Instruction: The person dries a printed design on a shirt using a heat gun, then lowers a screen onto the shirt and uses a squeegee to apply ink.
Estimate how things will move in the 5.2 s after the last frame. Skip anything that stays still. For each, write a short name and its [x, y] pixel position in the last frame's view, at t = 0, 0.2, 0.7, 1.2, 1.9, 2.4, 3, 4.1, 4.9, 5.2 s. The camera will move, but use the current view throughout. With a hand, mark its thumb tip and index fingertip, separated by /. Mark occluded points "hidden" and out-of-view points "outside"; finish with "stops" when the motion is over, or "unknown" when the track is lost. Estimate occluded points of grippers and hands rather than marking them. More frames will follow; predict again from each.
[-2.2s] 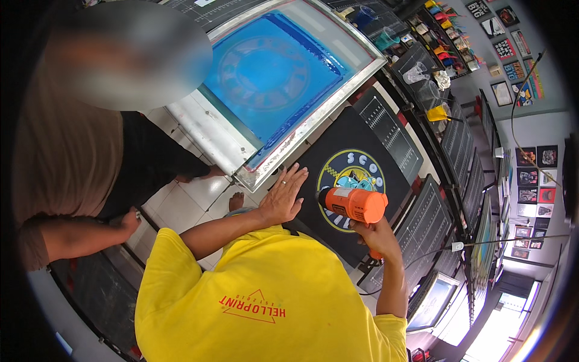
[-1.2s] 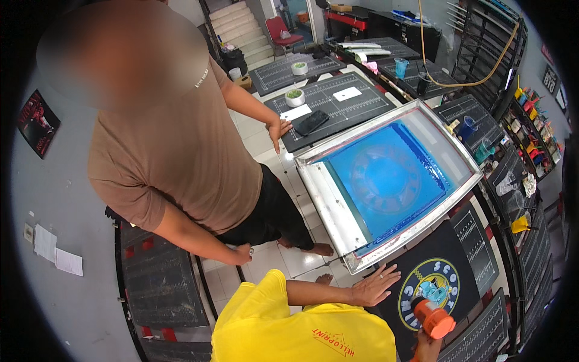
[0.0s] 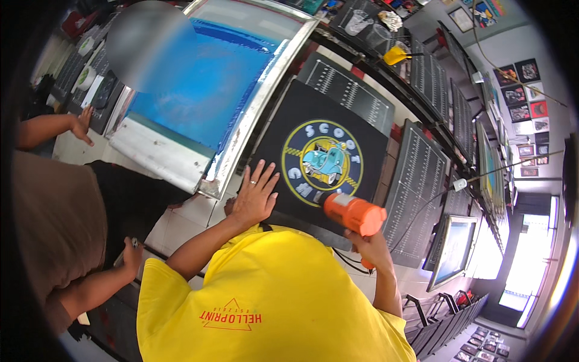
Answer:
orange heat gun: [356, 215] [368, 209] [378, 215] [390, 188] [390, 154] [360, 128] [336, 118] [389, 131] [396, 164] [397, 175]
left hand: [274, 195]/[277, 176] [275, 194]/[277, 176] [274, 196]/[279, 187] [282, 205]/[285, 184] [322, 200]/[333, 186] [276, 190]/[277, 172] [278, 192]/[279, 173] stops
right hand: [348, 232]/[351, 216] [356, 226]/[361, 216] [370, 232]/[372, 223] [384, 200]/[383, 198] [380, 169]/[379, 169] [351, 146]/[350, 147] [334, 136]/[334, 136] [379, 146]/[378, 146] [384, 176]/[384, 173] [387, 187]/[387, 185]

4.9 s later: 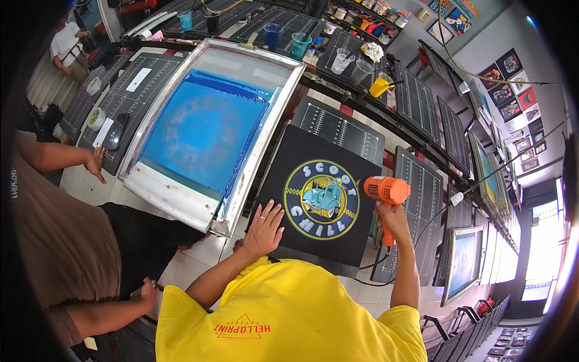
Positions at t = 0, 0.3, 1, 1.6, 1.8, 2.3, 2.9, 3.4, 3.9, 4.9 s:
orange heat gun: [387, 191] [389, 200] [390, 201] [333, 166] [325, 172] [317, 199] [333, 224] [342, 241] [359, 245] [363, 231]
left hand: [283, 230]/[282, 212] [284, 230]/[283, 212] [283, 230]/[282, 210] [281, 226]/[279, 206] [278, 225]/[276, 205] [279, 224]/[275, 204] [284, 228]/[282, 207] [285, 231]/[285, 216] [287, 237]/[290, 222] unknown
right hand: [377, 203]/[377, 201] [381, 213]/[381, 211] [383, 212]/[383, 211] [328, 184]/[329, 181] [325, 190]/[324, 185] [323, 216]/[323, 204] [336, 242]/[338, 228] [343, 258]/[345, 244] [355, 261]/[358, 252] [358, 245]/[359, 240]

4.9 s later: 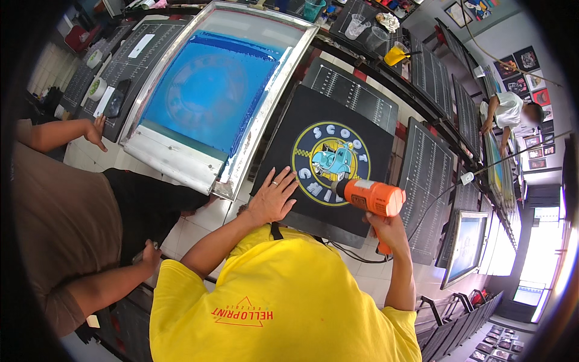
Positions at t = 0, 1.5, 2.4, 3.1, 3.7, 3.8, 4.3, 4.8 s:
orange heat gun: [375, 198] [375, 151] [434, 233] [428, 226] stops
metal-framed printing screen with blue ink: [215, 92] [215, 92] [215, 92] [215, 92] [217, 89] [217, 93] [229, 92] [231, 89]
right hand: [368, 214]/[369, 209] [368, 166]/[368, 164] [428, 244]/[440, 240] [417, 237]/[434, 234] [422, 219]/[431, 215] [392, 198]/[398, 192] [263, 155]/[275, 143] [278, 158]/[288, 148]

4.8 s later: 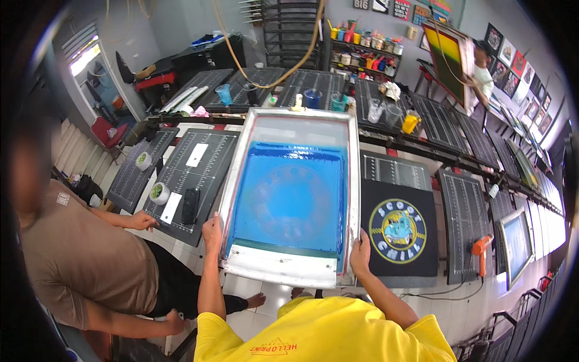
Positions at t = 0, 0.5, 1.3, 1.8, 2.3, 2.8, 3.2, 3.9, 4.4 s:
metal-framed printing screen with blue ink: [291, 193] [366, 217] [391, 222] [391, 220] [391, 221] [391, 222] [392, 222] [395, 223] [403, 226]
aluminium squeegee: [280, 267] [375, 297] [399, 287] stops
left hand: [215, 213]/[216, 228] [293, 252]/[294, 258] [332, 245]/[331, 257] [328, 241]/[328, 251] [325, 246]/[324, 248] [326, 247]/[322, 242] [328, 252]/[325, 248] [323, 262]/[319, 265] [304, 286]/[307, 266]
right hand: [356, 240]/[360, 230] [431, 255]/[430, 247] [440, 257]/[440, 250] [439, 257]/[439, 250] [439, 257]/[438, 250] [437, 257]/[437, 251] [438, 257]/[437, 252] [435, 261]/[434, 258] [454, 260]/[449, 250]

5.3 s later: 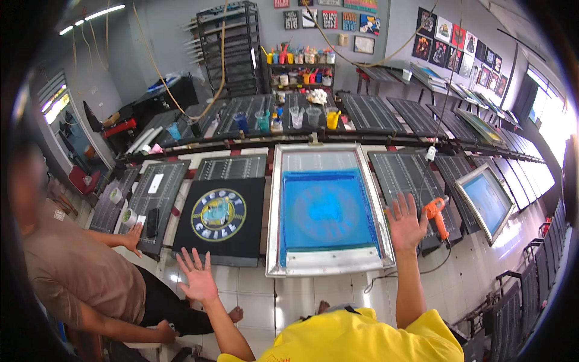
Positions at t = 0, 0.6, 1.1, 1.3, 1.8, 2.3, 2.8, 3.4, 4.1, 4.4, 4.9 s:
aluminium squeegee: [333, 261] [333, 261] [333, 261] [333, 261] [333, 261] [333, 261] [333, 252] [328, 176] [321, 174] [325, 193] [333, 261]
left hand: [173, 284]/[177, 256] [157, 282]/[161, 253] [262, 265]/[262, 265] [263, 263]/[263, 265] [263, 263]/[263, 267] [283, 289]/[287, 292] [328, 278]/[337, 290] [332, 285]/[332, 294] [331, 285]/[331, 298] [333, 284]/[332, 295] [331, 279]/[330, 292]
right hand: [427, 211]/[410, 195] [442, 227]/[424, 200] [393, 243]/[393, 238] [387, 243]/[387, 241] [388, 242]/[388, 243] [359, 267]/[358, 251] [350, 258]/[349, 249] [340, 184]/[340, 176] [334, 179]/[331, 171] [340, 197]/[337, 191] [350, 267]/[348, 256]

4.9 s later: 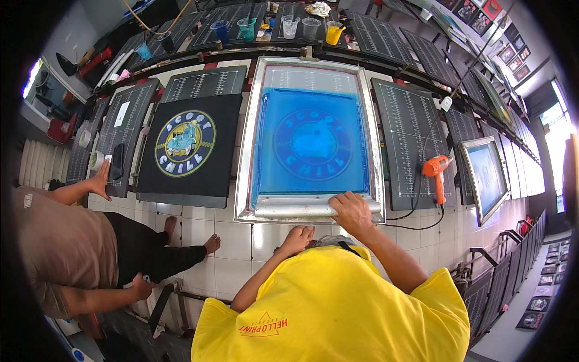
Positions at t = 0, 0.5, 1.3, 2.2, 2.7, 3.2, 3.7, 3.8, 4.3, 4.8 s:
aluminium squeegee: [315, 206] [312, 213] [310, 212] [310, 212] [315, 187] [313, 202] [313, 206] [313, 205] [308, 205] [312, 210]
left hand: [311, 225]/[308, 239] [311, 226]/[312, 238] [235, 195]/[233, 194] [244, 225]/[245, 229] [303, 221]/[314, 229] [302, 220]/[305, 232] [302, 224]/[307, 234] [304, 228]/[307, 232] [262, 214]/[267, 202] [263, 211]/[272, 199]
right hand: [335, 216]/[333, 204] [326, 229]/[327, 210] [380, 187]/[380, 181] [338, 222]/[336, 202] [333, 199]/[333, 186] [333, 214]/[333, 202] [331, 218]/[332, 205] [331, 218]/[331, 204] [349, 213]/[346, 200] [358, 215]/[356, 203]

